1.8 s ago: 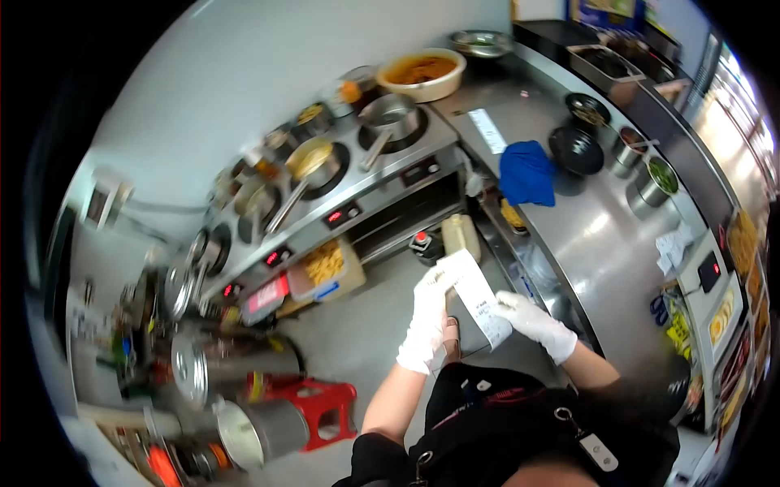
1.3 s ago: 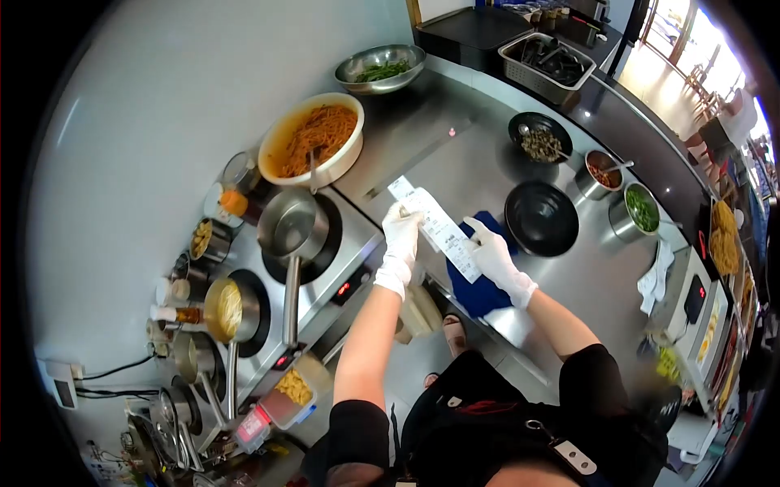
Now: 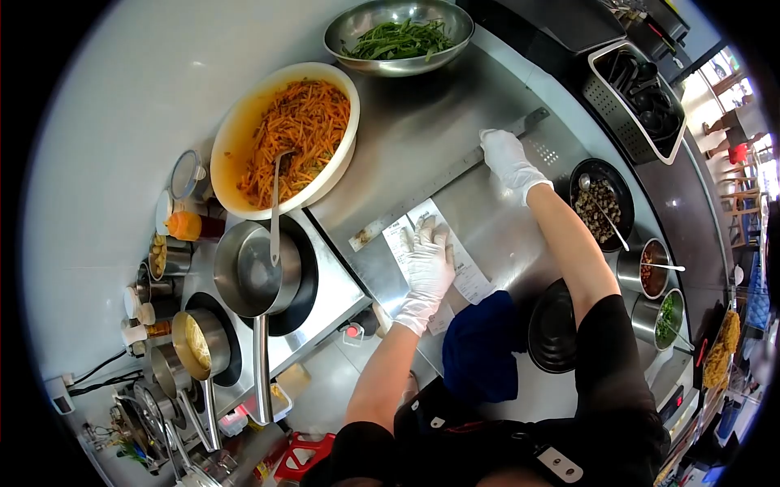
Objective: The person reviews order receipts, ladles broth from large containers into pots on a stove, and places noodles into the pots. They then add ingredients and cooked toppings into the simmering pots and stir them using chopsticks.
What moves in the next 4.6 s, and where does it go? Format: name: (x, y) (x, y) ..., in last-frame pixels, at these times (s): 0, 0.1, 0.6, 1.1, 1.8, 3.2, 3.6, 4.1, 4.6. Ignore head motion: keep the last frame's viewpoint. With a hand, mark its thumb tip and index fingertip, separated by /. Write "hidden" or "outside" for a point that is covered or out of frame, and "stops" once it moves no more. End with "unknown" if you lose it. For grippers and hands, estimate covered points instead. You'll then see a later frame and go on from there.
blue cloth: (484, 347) (484, 347) (484, 347) (475, 356) (416, 404) hidden hidden hidden (315, 441)
round steel stockpot lid: (155, 417) (155, 417) (155, 417) (155, 417) (155, 417) (161, 405) (166, 398) (163, 414) (148, 429)
left hand: (450, 248)/(442, 227) (451, 248)/(443, 228) (454, 289)/(465, 270) (454, 299)/(467, 292) (345, 447)/(345, 438) (150, 427)/(151, 430) (147, 421)/(149, 422) (146, 428)/(146, 432) (140, 447)/(142, 445)
right hand: (489, 144)/(486, 145) (490, 144)/(487, 144) (497, 299)/(503, 288) (492, 356)/(502, 347) (377, 422)/(367, 420) (157, 458)/(163, 456) (162, 462)/(167, 455) (158, 462)/(163, 457) (167, 466)/(169, 459)

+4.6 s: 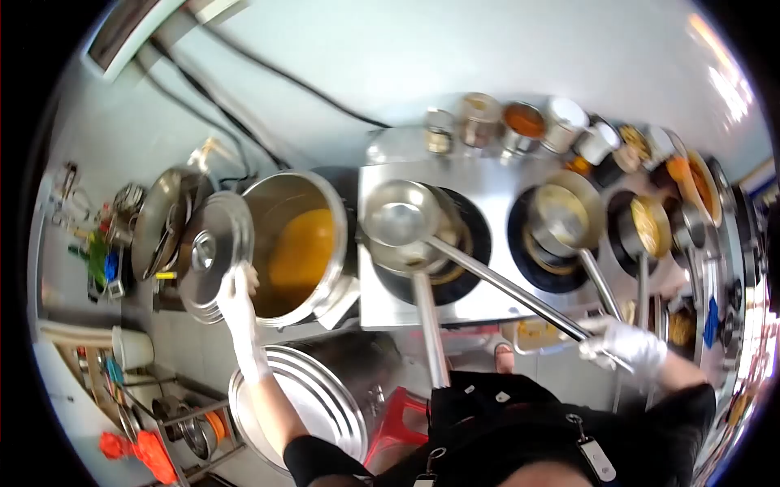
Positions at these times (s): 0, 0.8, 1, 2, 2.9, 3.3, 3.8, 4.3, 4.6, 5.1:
long-handled steel ladle: (457, 256) (665, 225) (589, 199) (277, 260) (269, 251) (280, 260) (279, 251) (267, 260) (260, 276) (544, 343)
steel saucepan with long handle: (565, 215) (563, 223) (514, 253) (207, 409) (208, 382) (210, 379) (212, 367) (226, 348) (247, 330) (337, 259)
left hand: (242, 271)/(250, 271) (601, 332)/(594, 328) (545, 418)/(538, 401) (275, 473)/(278, 462) (274, 458)/(274, 445) (276, 455)/(276, 443) (276, 451)/(277, 438) (287, 440)/(288, 429) (303, 428)/(302, 419) (393, 399)/(388, 389)
right hand: (582, 353)/(567, 339) (708, 339)/(691, 322) (687, 313)/(667, 291) (315, 259)/(314, 254) (308, 247)/(317, 243) (315, 262)/(319, 263) (320, 246)/(322, 248) (352, 246)/(352, 251) (407, 280)/(401, 279) (683, 395)/(663, 344)

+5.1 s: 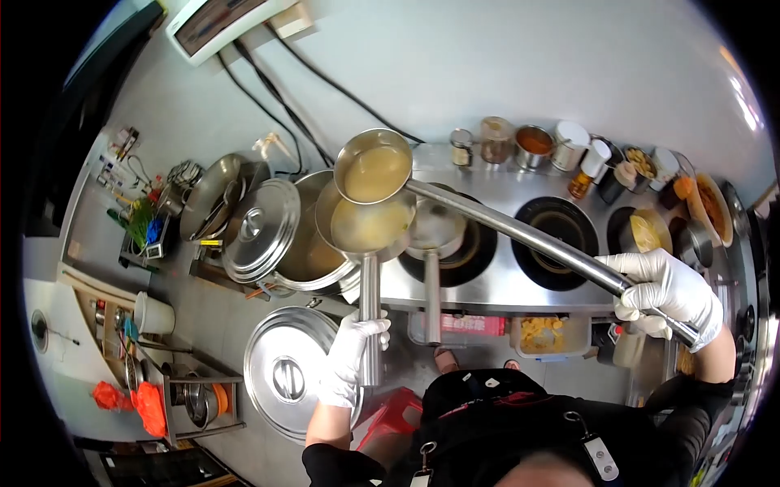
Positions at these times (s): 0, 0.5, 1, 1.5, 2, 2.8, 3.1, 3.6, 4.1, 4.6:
long-handled steel ladle: (457, 203) (613, 254) (613, 252) (614, 242) (368, 205) (345, 215) (352, 219) (421, 227) (597, 248) (603, 259)
steel saucepan with long handle: (366, 222) (533, 239) (565, 237) (565, 239) (558, 229) stops
left hand: (386, 320)/(385, 315) (549, 332)/(543, 325) (576, 318)/(570, 314) (578, 312)/(567, 311) (278, 261)/(276, 257) (260, 235)/(251, 232) (265, 236)/(257, 231) (268, 231)/(259, 228) (277, 229)/(268, 226) (274, 225)/(266, 225)
right hand: (624, 307)/(598, 265) (696, 360)/(686, 333) (671, 355)/(674, 324) (666, 355)/(664, 324) (440, 233)/(426, 215) (362, 221)/(360, 216) (375, 229)/(372, 224) (516, 316)/(510, 288) (595, 404)/(616, 369) (590, 398)/(611, 371)

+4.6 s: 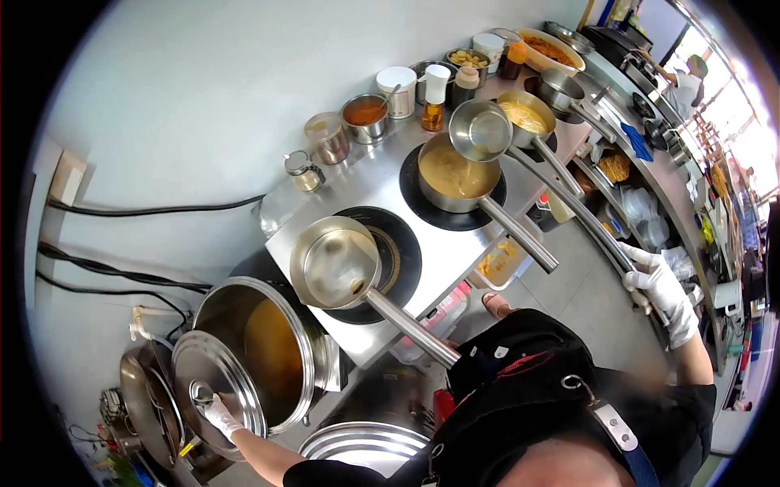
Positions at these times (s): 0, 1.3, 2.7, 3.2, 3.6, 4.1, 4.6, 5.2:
long-handled steel ladle: (531, 167) (379, 272) (414, 286) stops
round steel stockpot lid: (214, 393) (239, 360) (248, 360) stops
left hand: (214, 392)/(208, 397) (239, 357)/(238, 365) (551, 259)/(531, 252) (533, 270)/(514, 259) (555, 315)/(536, 320) (577, 446)/(564, 457) (507, 477)/(503, 482) (521, 452)/(495, 463)
right hand: (629, 281)/(619, 247) (537, 330)/(507, 302) (491, 246)/(490, 248) (496, 248)/(496, 242) (493, 247)/(492, 240) (489, 248)/(491, 243) (548, 336)/(548, 333) (571, 461)/(564, 462)

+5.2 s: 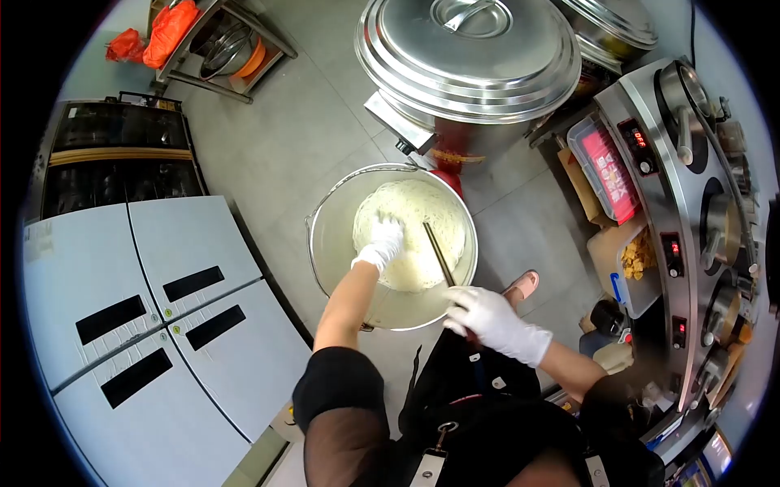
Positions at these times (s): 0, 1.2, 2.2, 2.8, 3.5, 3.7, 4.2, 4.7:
handful of white rice noodles: (392, 234) (261, 281) (261, 315) (225, 243) (330, 232) (268, 255) hidden hidden
pair of long dark wooden chopsticks: (448, 278) (456, 279) (430, 310) stops
left hand: (412, 257)/(399, 219) (209, 343)/(189, 296) (198, 411)/(188, 360) (98, 373)/(98, 308) (331, 279)/(330, 240) (240, 328)/(228, 258) unknown
right hand: (451, 329)/(453, 315) (469, 329)/(463, 323) (398, 330)/(404, 222) (367, 271)/(376, 263) (312, 286)/(314, 215) (394, 283)/(405, 194) (254, 372)/(281, 209) unknown

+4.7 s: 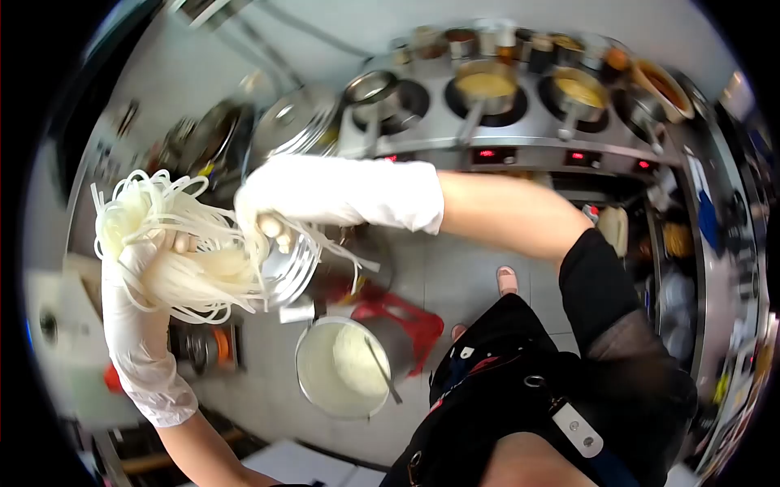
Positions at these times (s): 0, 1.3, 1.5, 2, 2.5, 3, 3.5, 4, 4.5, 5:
handful of white rice noodles: (189, 250) (485, 89) stops
pair of long dark wooden chopsticks: (383, 370) (383, 370) (383, 370) (383, 370) (383, 370) (383, 370) (381, 364) (538, 212) (645, 64) (609, 43)
left hand: (146, 230)/(156, 193) (477, 74)/(472, 73) (500, 56)/(493, 46) (529, 71)/(516, 56) unknown
right hand: (259, 215)/(256, 238) (524, 59)/(517, 57) (585, 59)/(581, 60) (690, 132)/(689, 133) unknown

